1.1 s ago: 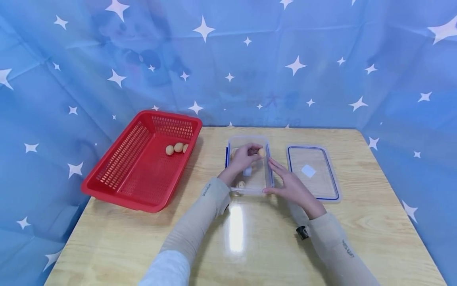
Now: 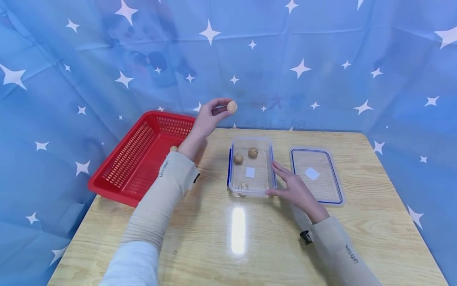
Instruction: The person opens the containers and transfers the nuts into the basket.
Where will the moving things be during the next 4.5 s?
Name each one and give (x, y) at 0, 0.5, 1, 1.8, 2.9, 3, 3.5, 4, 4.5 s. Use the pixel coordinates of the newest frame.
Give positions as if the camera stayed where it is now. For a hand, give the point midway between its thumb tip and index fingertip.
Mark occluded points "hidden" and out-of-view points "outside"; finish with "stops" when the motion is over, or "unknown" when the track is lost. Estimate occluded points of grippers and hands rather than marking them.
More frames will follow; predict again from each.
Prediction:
tan walnut: (232, 106) (205, 98) (183, 105) (170, 125) (174, 139) (175, 140) (178, 142) stops
left hand: (237, 105) (209, 97) (186, 105) (173, 123) (178, 139) (179, 139) (183, 141) (180, 135) (186, 125)

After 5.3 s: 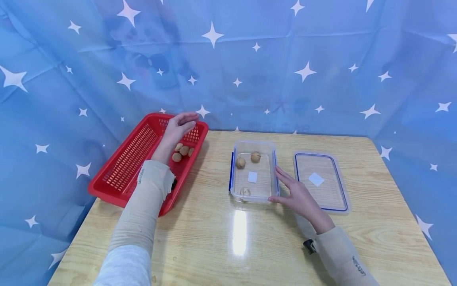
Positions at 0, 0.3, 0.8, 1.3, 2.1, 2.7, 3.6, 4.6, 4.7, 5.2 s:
tan walnut: (256, 157) (256, 157) (256, 157) (256, 157) (256, 157) (256, 157) (260, 158) (266, 168) stops
left hand: (201, 117) (202, 114) (215, 112) (229, 116) (246, 128) (258, 139) (269, 158) (273, 167) stops

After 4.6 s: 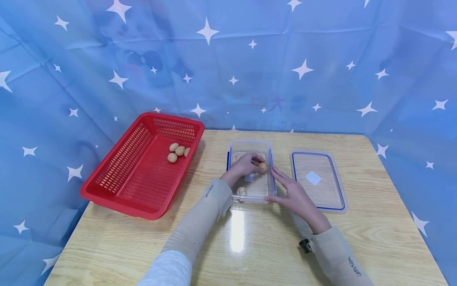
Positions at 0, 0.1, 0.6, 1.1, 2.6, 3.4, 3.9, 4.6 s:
tan walnut: (263, 168) (263, 168) (264, 165) (263, 164) (252, 136) (207, 116) (181, 121) (163, 134)
left hand: (270, 166) (271, 166) (271, 164) (271, 162) (258, 133) (214, 113) (186, 117) (169, 131)

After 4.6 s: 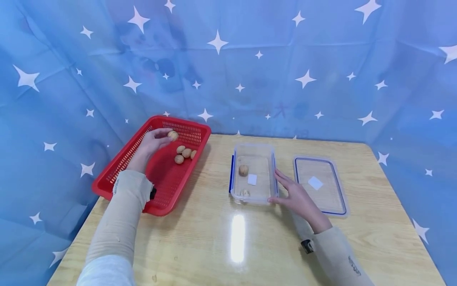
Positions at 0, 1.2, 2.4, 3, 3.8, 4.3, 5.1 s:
tan walnut: (173, 136) (175, 153) stops
left hand: (178, 133) (182, 149) (177, 144) (182, 134) (191, 123) (197, 122) (214, 121)

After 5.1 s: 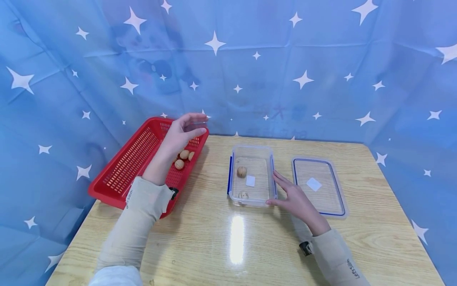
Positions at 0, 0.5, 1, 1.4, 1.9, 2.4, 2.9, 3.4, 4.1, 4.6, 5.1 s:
pale walnut: (243, 196) (243, 196) (243, 196) (243, 196) (243, 196) (243, 196) (260, 196) (265, 197) (266, 195) (267, 190) (266, 180)
left hand: (211, 123) (222, 133) (231, 148) (240, 162) (252, 174) (265, 180) (269, 188) (271, 196) (272, 195) (273, 189) (271, 179)

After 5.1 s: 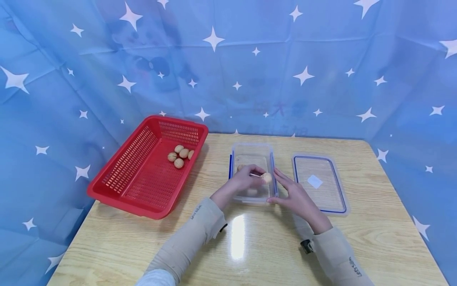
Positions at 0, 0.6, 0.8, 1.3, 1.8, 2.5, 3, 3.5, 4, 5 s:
pale walnut: (266, 178) (260, 154) (257, 143) (243, 121) (220, 113) (186, 109) (176, 117) (167, 125) (167, 142) (170, 150)
left hand: (272, 177) (266, 153) (262, 142) (248, 122) (225, 113) (191, 108) (180, 116) (172, 123) (173, 140) (173, 148)

